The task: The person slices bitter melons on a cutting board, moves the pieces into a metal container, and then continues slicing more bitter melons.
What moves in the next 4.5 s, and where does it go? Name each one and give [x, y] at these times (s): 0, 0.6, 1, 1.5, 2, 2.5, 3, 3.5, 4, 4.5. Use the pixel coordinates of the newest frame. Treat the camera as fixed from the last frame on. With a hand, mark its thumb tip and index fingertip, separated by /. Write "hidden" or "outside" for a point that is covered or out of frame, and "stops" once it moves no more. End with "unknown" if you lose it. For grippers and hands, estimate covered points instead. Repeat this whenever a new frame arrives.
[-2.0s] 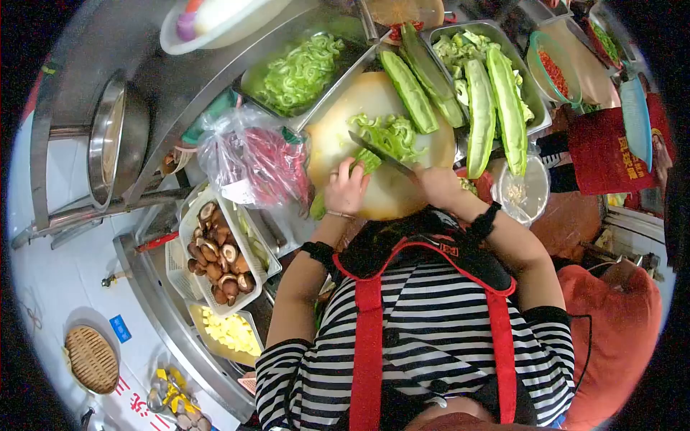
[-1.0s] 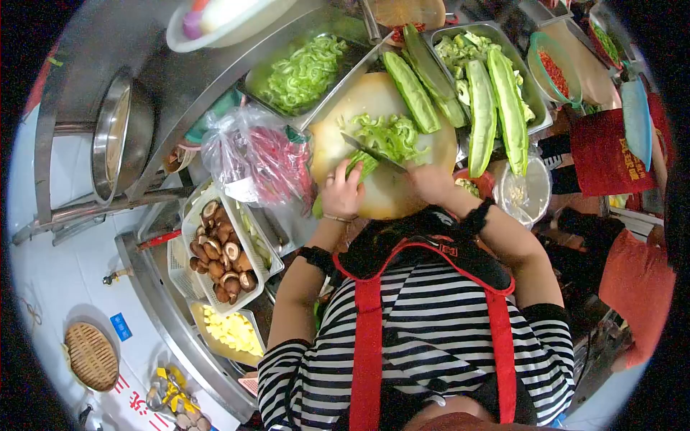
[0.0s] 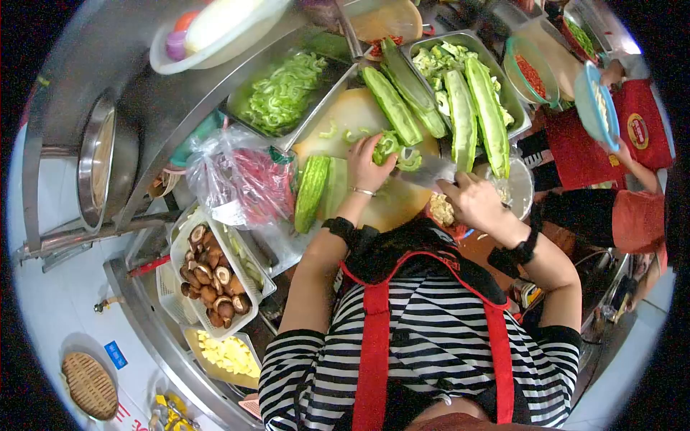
kitchen cleaver: [429, 172] [351, 94] [405, 199] [390, 179] [385, 169] [386, 169] [376, 168] [368, 163] [362, 164] [360, 167]
bumpy green bitter melon half: [312, 192] [312, 192] [312, 192] [317, 184] [330, 188] [332, 187] [354, 192] [350, 189] stops
short pale bitter melon piece: [336, 187] [336, 187] [343, 180] [335, 192] [357, 186] hidden hidden hidden hidden hidden
first batch of bitter melon slices: [392, 151] [285, 86] [284, 93] stops
left hand: [393, 155]/[380, 136] [307, 80]/[286, 62] [353, 201]/[342, 182] [316, 190]/[298, 177] [355, 198]/[347, 183] [326, 187]/[322, 169] [362, 198]/[352, 180] [362, 196]/[352, 179] [359, 196]/[351, 183] [360, 197]/[351, 185]
right hand: [456, 200]/[443, 183] [391, 117]/[383, 106] [453, 227]/[447, 211] [426, 208]/[422, 192] [420, 194]/[421, 184] [420, 193]/[421, 185] [412, 194]/[414, 187] [407, 191]/[411, 185] [400, 188]/[404, 182] [397, 192]/[401, 185]

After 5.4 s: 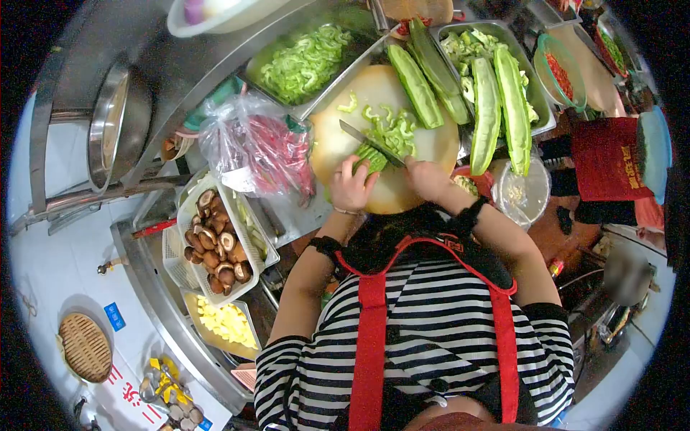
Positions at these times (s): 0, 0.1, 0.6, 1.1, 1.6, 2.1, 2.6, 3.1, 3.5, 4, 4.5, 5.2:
left hand: [374, 174]/[365, 162] [370, 179]/[364, 165] [365, 179]/[364, 163] [367, 174]/[365, 158] [368, 176]/[364, 159] [366, 171]/[365, 155] [366, 171]/[361, 153] [363, 171]/[362, 155] [362, 168]/[362, 155] stops

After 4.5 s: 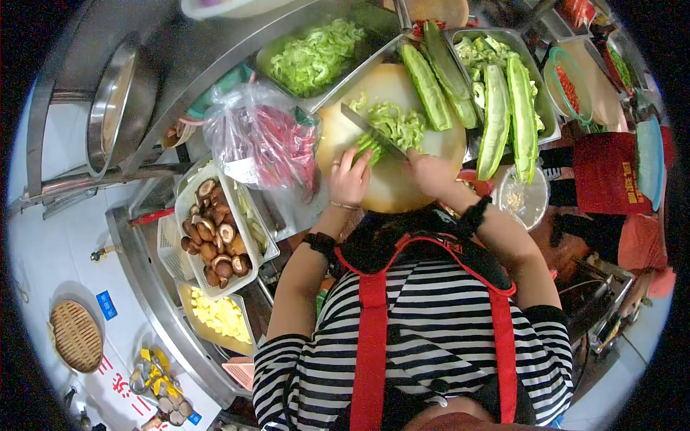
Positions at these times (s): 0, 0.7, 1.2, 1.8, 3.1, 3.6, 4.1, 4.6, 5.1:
kitchen cleaver: [374, 133] [371, 136] [371, 130] [372, 136] [370, 136] [366, 134] [364, 138] [361, 140] [359, 139]
right hand: [411, 167]/[414, 160] [405, 166]/[410, 159] [405, 160]/[414, 156] [404, 166]/[414, 161] [407, 165]/[412, 160] [401, 167]/[407, 161] [399, 164]/[407, 161] [398, 170]/[406, 165] [394, 165]/[402, 161]

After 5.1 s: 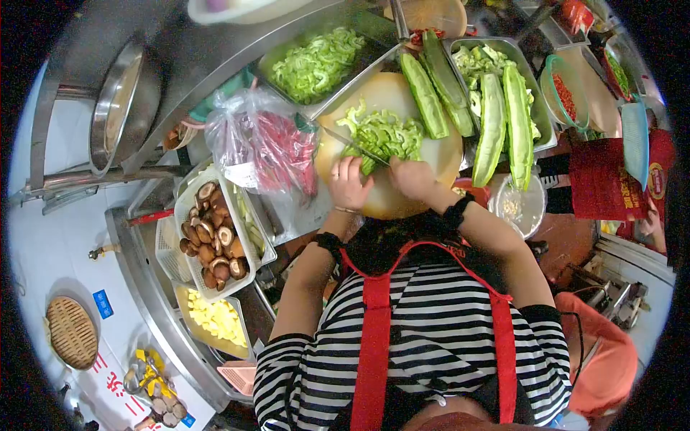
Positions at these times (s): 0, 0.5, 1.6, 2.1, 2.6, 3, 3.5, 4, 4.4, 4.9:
left hand: [371, 175]/[361, 160] [353, 173]/[342, 158] [363, 174]/[351, 165] [362, 175]/[357, 166] [363, 175]/[359, 168] [361, 173]/[358, 168] [362, 173]/[359, 170] [363, 172]/[359, 169] [356, 181]/[346, 170] [362, 174]/[354, 166]

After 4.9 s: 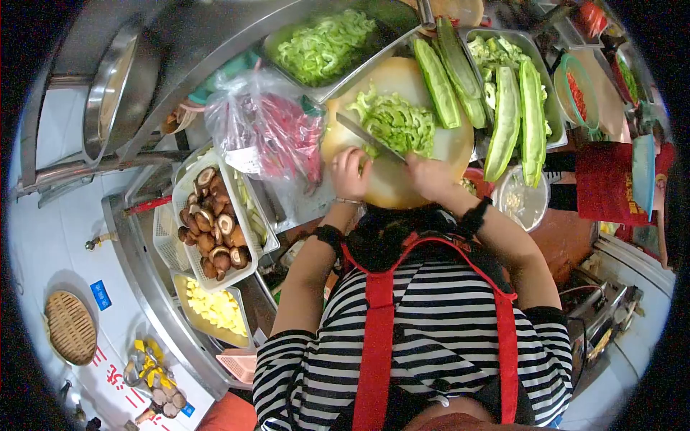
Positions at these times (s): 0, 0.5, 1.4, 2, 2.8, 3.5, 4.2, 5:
kitchen cleaver: [371, 139] [368, 140] [369, 141] [360, 152] [428, 133] [437, 76] [433, 147] [445, 166]
second batch of bitter melon slices: [397, 123] [397, 123] [397, 123] [397, 123] [402, 120] [404, 119] [415, 147] [425, 142]
left hand: [371, 162]/[362, 153] [369, 161]/[365, 157] [361, 168]/[357, 165] [356, 165]/[350, 160] [418, 131]/[393, 102] [365, 53]/[359, 43] [410, 177]/[416, 132] [421, 145]/[423, 123]
right hand: [404, 168]/[413, 164] [402, 167]/[409, 161] [407, 169]/[416, 162] [394, 175]/[402, 169] [440, 171]/[445, 163] [451, 127]/[459, 124] [452, 197]/[457, 188] [456, 206]/[452, 184]

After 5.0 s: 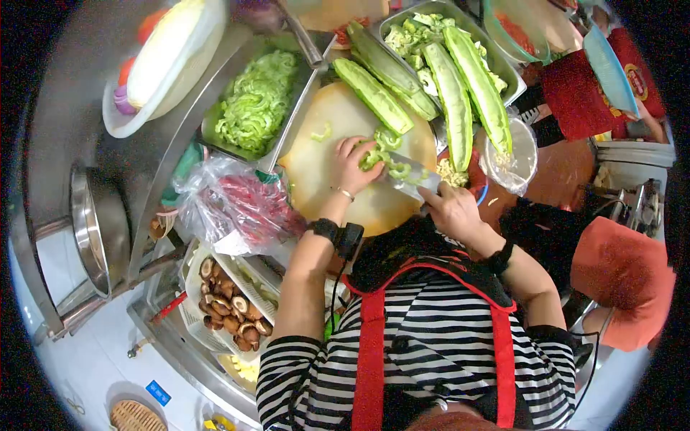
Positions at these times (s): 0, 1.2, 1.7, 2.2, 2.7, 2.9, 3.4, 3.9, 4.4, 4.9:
kitchen cleaver: [410, 177] [401, 190] [410, 186] [393, 172] [391, 134] [391, 131] [392, 133] [389, 153] [399, 160] [386, 160]
second batch of bitter melon slices: [386, 156] [255, 101] stops
long hollowed bitter melon halves: [452, 105] [454, 107] [453, 100] [327, 202] [350, 190] [353, 185] [352, 187] [351, 199] stops
left hand: [381, 164]/[373, 143] [452, 120]/[509, 123] [468, 104]/[487, 105] [345, 197]/[298, 188] [363, 201]/[354, 167] [359, 191]/[347, 170] [377, 193]/[372, 165] [374, 193]/[357, 171] [372, 193]/[363, 173] [374, 193]/[364, 174]
right hand: [436, 210]/[423, 191] [441, 218]/[433, 201] [447, 212]/[439, 197] [424, 189]/[411, 172] [429, 166]/[424, 148] [431, 162]/[430, 148] [433, 166]/[433, 152] [439, 179]/[436, 170] [447, 177]/[443, 168] [435, 181]/[435, 173]

